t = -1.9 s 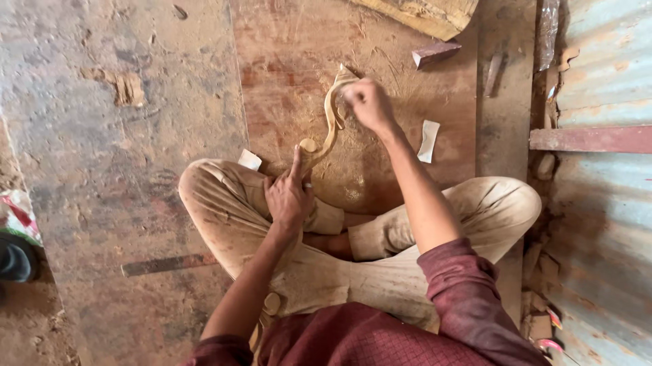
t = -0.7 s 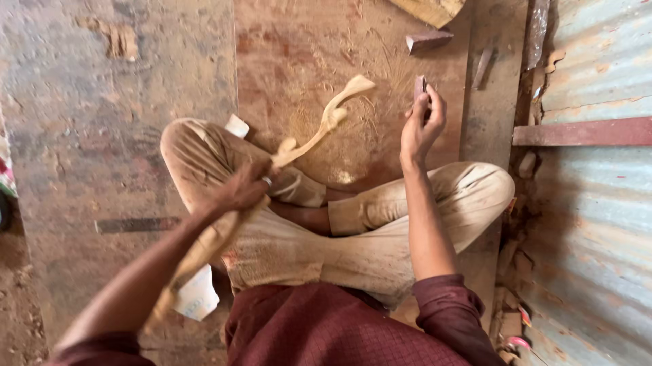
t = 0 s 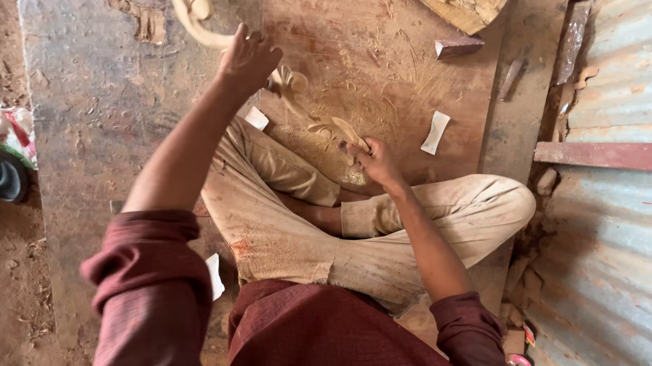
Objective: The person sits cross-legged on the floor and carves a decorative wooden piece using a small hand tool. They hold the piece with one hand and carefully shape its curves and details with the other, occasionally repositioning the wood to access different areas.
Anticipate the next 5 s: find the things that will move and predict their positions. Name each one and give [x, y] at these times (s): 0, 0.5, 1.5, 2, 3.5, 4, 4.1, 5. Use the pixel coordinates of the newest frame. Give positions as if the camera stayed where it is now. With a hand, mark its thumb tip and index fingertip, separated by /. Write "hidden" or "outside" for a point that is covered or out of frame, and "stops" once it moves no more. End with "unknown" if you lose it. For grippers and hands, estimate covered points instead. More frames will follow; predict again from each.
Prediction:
long carved wooden scroll piece: [244, 49] [270, 57] [265, 63] [270, 60] [269, 54] stops
small folded dark sandpaper: [351, 148] [348, 150] [341, 153] [336, 150] [343, 149] [347, 166] [347, 153] [349, 168]
left hand: [269, 81]/[273, 56] [305, 106]/[261, 44] [305, 121]/[265, 65] [309, 105]/[265, 47] [298, 81]/[267, 38] [311, 95]/[272, 40] [310, 116]/[271, 54] [304, 110]/[275, 47]
right hand: [349, 145]/[348, 152] [370, 157]/[378, 162] [331, 150]/[340, 149] [326, 147]/[338, 150] [332, 152]/[342, 155] [333, 159]/[343, 160] [334, 159]/[343, 161] [339, 171]/[349, 171]

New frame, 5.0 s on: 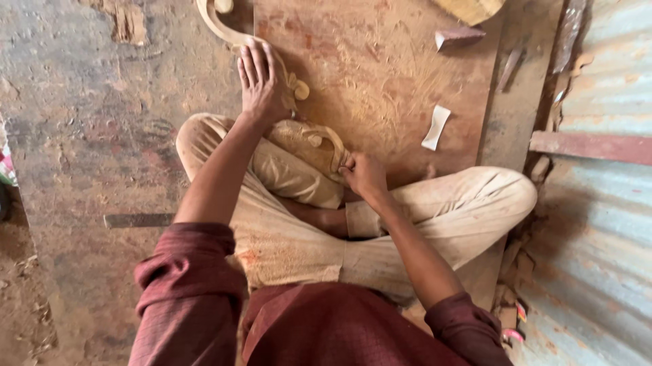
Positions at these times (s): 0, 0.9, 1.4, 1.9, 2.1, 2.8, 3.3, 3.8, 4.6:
long carved wooden scroll piece: [260, 43] [270, 138] [265, 183] [276, 202] [282, 199] [290, 198] [291, 201] [294, 202] [299, 203]
small folded dark sandpaper: [346, 163] [423, 145] [387, 144] [362, 134] [365, 130] [339, 117] hidden hidden [350, 122]
left hand: [298, 104]/[264, 39] [282, 134]/[277, 147] [292, 160]/[277, 136] [323, 166]/[322, 132] [323, 160]/[318, 139] [318, 156]/[315, 145] [324, 154]/[320, 139] [322, 151]/[319, 143] [326, 152]/[321, 137]
right hand: [337, 166]/[346, 165] [417, 135]/[418, 142] [376, 134]/[377, 142] [351, 137]/[362, 124] [360, 134]/[369, 118] [340, 131]/[349, 109] [341, 128]/[345, 107] [347, 128]/[350, 105] [351, 132]/[354, 114]

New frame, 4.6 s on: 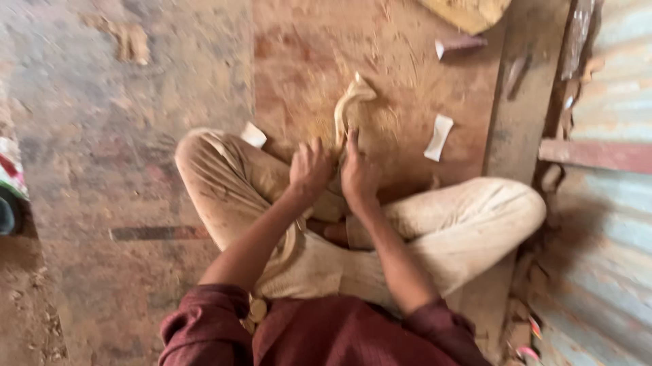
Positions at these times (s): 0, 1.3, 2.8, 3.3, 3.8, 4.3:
long carved wooden scroll piece: [303, 213] [301, 213] [306, 214] [318, 198] [305, 196] [298, 208]
left hand: [329, 162]/[325, 147] [327, 163]/[322, 158] [329, 157]/[325, 152] [346, 148]/[340, 144] [333, 145]/[326, 138] [330, 162]/[322, 151]
right hand: [354, 142]/[357, 124] [354, 132]/[355, 113] [341, 128]/[342, 122] [353, 115]/[355, 117] [340, 120]/[345, 110] [346, 110]/[344, 108]

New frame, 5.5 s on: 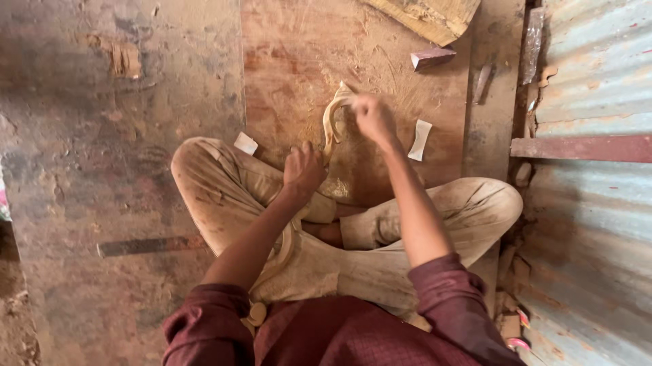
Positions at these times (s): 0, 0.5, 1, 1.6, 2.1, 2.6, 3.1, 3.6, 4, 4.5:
long carved wooden scroll piece: [295, 213] [296, 217] [293, 212] [269, 200] [270, 201] [266, 206] [308, 147] [274, 75] [282, 85] [284, 87]
small folded dark sandpaper: [348, 101] [342, 120] [336, 139] [371, 133] [370, 131] [374, 132] [377, 135] [338, 164] [342, 171] [346, 179]
left hand: [326, 168]/[315, 160] [326, 167]/[316, 160] [326, 168]/[318, 159] [294, 130]/[314, 136] [291, 248]/[270, 210] [257, 238]/[259, 223] [286, 149]/[304, 147] [265, 96]/[269, 78] [268, 85]/[269, 67] [271, 87]/[280, 85]
right hand: [346, 109]/[337, 112] [342, 107]/[336, 100] [340, 144]/[336, 140] [373, 137]/[373, 127] [370, 137]/[372, 128] [373, 136]/[375, 126] [374, 138]/[376, 129] [340, 168]/[335, 163] [355, 177]/[343, 174] [354, 177]/[340, 173]

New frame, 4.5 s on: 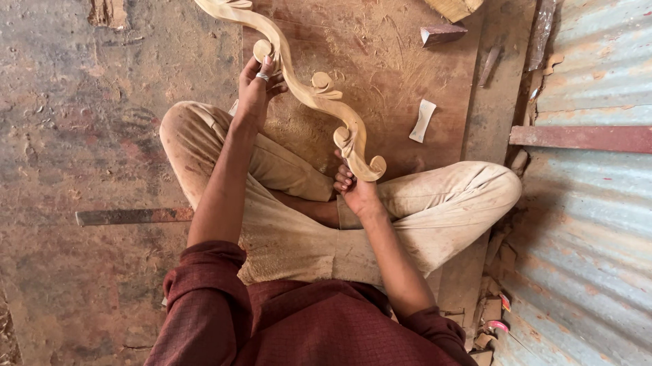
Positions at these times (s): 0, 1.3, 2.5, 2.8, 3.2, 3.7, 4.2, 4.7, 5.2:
long carved wooden scroll piece: [283, 56] [280, 57] [262, 45] stops
small folded dark sandpaper: [341, 159] [388, 125] [334, 124] [340, 127] [327, 119] [328, 118] [344, 130] [315, 108] [337, 121]
left hand: [269, 54]/[279, 53] [273, 52]/[273, 44] [307, 108]/[265, 37] [294, 94]/[269, 37] [300, 73]/[274, 34] stops
right hand: [350, 157]/[336, 152] [381, 128]/[377, 127] [327, 122]/[336, 122] [321, 118]/[330, 118] [318, 118]/[327, 119] [316, 120]/[325, 119] [321, 116]/[333, 119] [315, 117]/[323, 114] [313, 113]/[324, 115]

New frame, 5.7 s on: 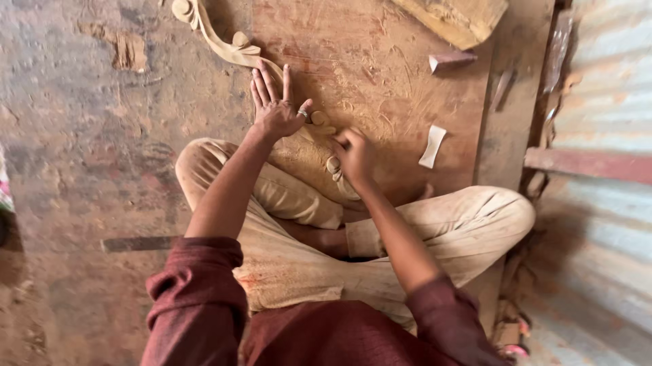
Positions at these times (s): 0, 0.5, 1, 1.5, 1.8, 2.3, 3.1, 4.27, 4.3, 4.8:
small folded dark sandpaper: [340, 143] [321, 130] [352, 151] [335, 140] [352, 152] [323, 133] [321, 131] [335, 135] [337, 135] [351, 149]
left hand: [314, 97]/[286, 58] [308, 104]/[284, 60] [305, 105]/[285, 57] [303, 104]/[283, 57] [301, 104]/[282, 58] [301, 102]/[281, 57] [303, 100]/[283, 55] [296, 98]/[282, 50] stops

